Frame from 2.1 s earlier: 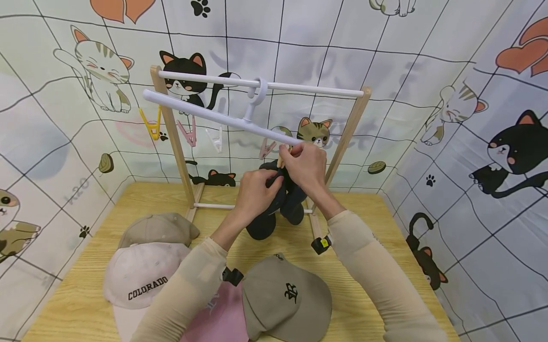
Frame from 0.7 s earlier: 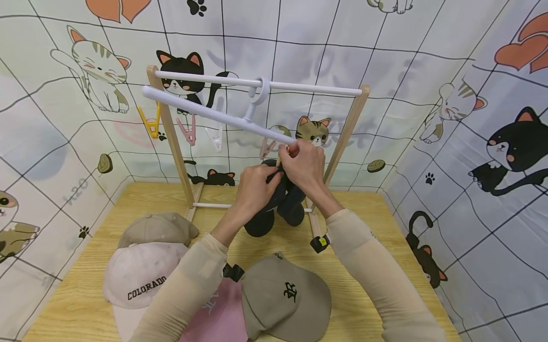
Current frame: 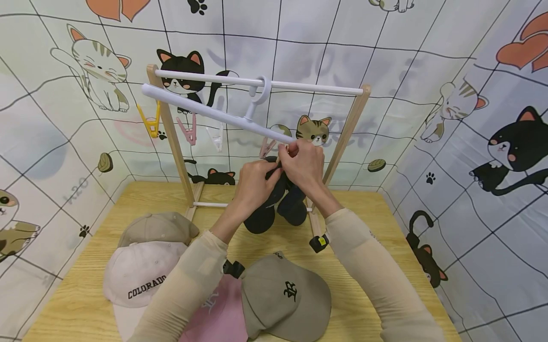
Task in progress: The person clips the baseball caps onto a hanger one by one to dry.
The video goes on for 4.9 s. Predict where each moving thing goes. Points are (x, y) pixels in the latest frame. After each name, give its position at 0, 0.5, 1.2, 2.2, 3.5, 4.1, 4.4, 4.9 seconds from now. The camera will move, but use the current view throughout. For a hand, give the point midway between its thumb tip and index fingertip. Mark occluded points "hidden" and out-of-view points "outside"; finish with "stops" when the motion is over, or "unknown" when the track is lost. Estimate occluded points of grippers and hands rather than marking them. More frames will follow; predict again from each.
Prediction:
black baseball cap: (265, 204) (263, 202) (270, 194) (273, 184) (252, 194) stops
left hand: (285, 169) (285, 170) (283, 169) (279, 176) (255, 230) (248, 247) (246, 253) (249, 269)
right hand: (287, 150) (285, 151) (296, 155) (304, 174) (293, 186) (282, 184) (274, 181) (266, 169)

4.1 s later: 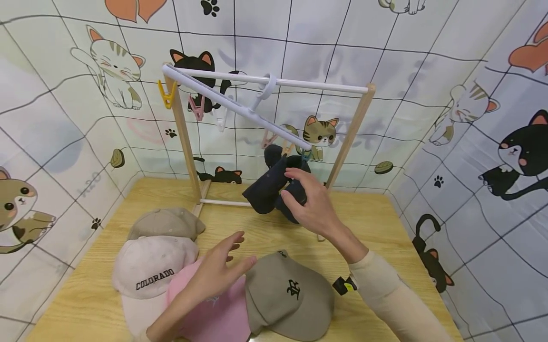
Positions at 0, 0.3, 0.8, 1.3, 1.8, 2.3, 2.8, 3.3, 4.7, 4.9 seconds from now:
lavender clip hanger: (251, 115) (251, 115) (251, 115) (251, 115) (251, 115) (251, 114) (250, 114) (251, 115) (270, 118) (272, 118)
left hand: (253, 245) (250, 250) (254, 266) (259, 280) (266, 277) (272, 275) (272, 274) (272, 273) (277, 270) (279, 268)
right hand: (287, 183) (280, 180) (272, 168) (272, 157) (273, 149) (268, 142) (264, 137) (264, 132) (283, 133) (284, 133)

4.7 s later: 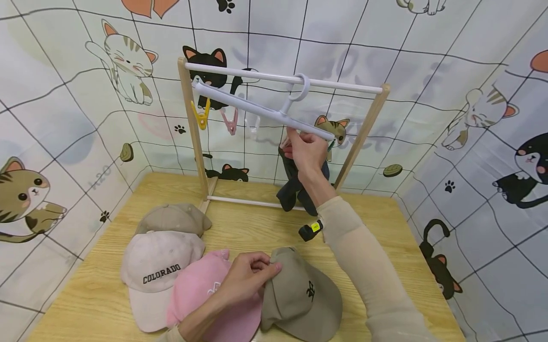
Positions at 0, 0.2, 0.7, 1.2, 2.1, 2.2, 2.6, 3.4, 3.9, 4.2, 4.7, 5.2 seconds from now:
olive cap with black logo: (298, 294) (299, 294) (297, 289) (285, 274) (267, 229) (266, 225) (264, 211) (268, 191) (271, 192) (273, 193) stops
left hand: (283, 270) (285, 268) (289, 264) (295, 250) (276, 204) (275, 199) (272, 183) (276, 161) (282, 161) (285, 163) (289, 168) (291, 166)
right hand: (293, 132) (295, 133) (296, 134) (298, 135) (300, 137) (300, 138) stops

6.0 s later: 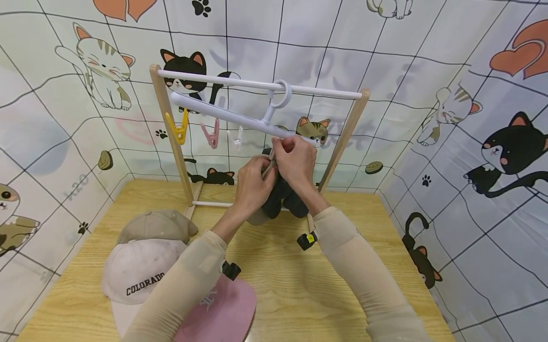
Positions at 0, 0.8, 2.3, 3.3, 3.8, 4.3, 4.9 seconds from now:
olive cap with black logo: (259, 196) (261, 194) (260, 195) (259, 174) (262, 172) (256, 177) (256, 177)
left hand: (277, 167) (278, 166) (277, 163) (274, 161) (269, 166) (252, 180) (228, 204)
right hand: (280, 142) (279, 142) (276, 141) (290, 152) (287, 168) (284, 176) (278, 180)

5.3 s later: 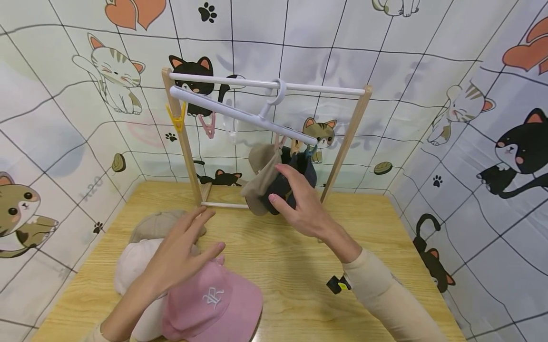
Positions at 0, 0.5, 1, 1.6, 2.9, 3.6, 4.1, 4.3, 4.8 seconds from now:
pink baseball cap: (212, 301) (212, 301) (212, 301) (211, 301) (219, 302) (227, 300) stops
left hand: (222, 226) (209, 247) (200, 259) (198, 278) (204, 274) (213, 274) (211, 273) (208, 274) (213, 274)
right hand: (277, 180) (264, 178) (256, 172) (250, 160) (234, 133) (227, 129) stops

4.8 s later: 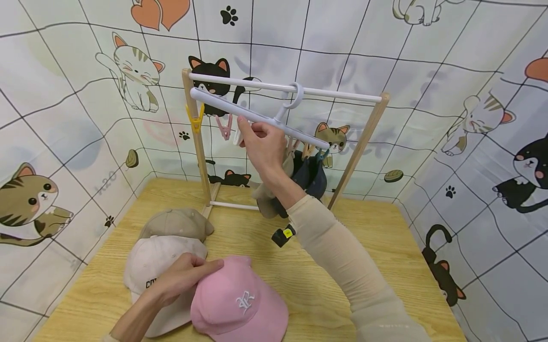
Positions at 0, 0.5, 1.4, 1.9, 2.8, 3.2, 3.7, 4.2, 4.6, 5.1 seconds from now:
pink baseball cap: (238, 300) (239, 300) (240, 257) (241, 240) (245, 228) (248, 220) (256, 212) (259, 206) (259, 200) (260, 198)
left hand: (221, 273) (229, 270) (255, 233) (253, 213) (257, 186) (256, 180) (263, 178) (264, 173) (264, 169) (266, 168)
right hand: (243, 126) (246, 128) (250, 134) (252, 138) (255, 139) (256, 141) (257, 143) stops

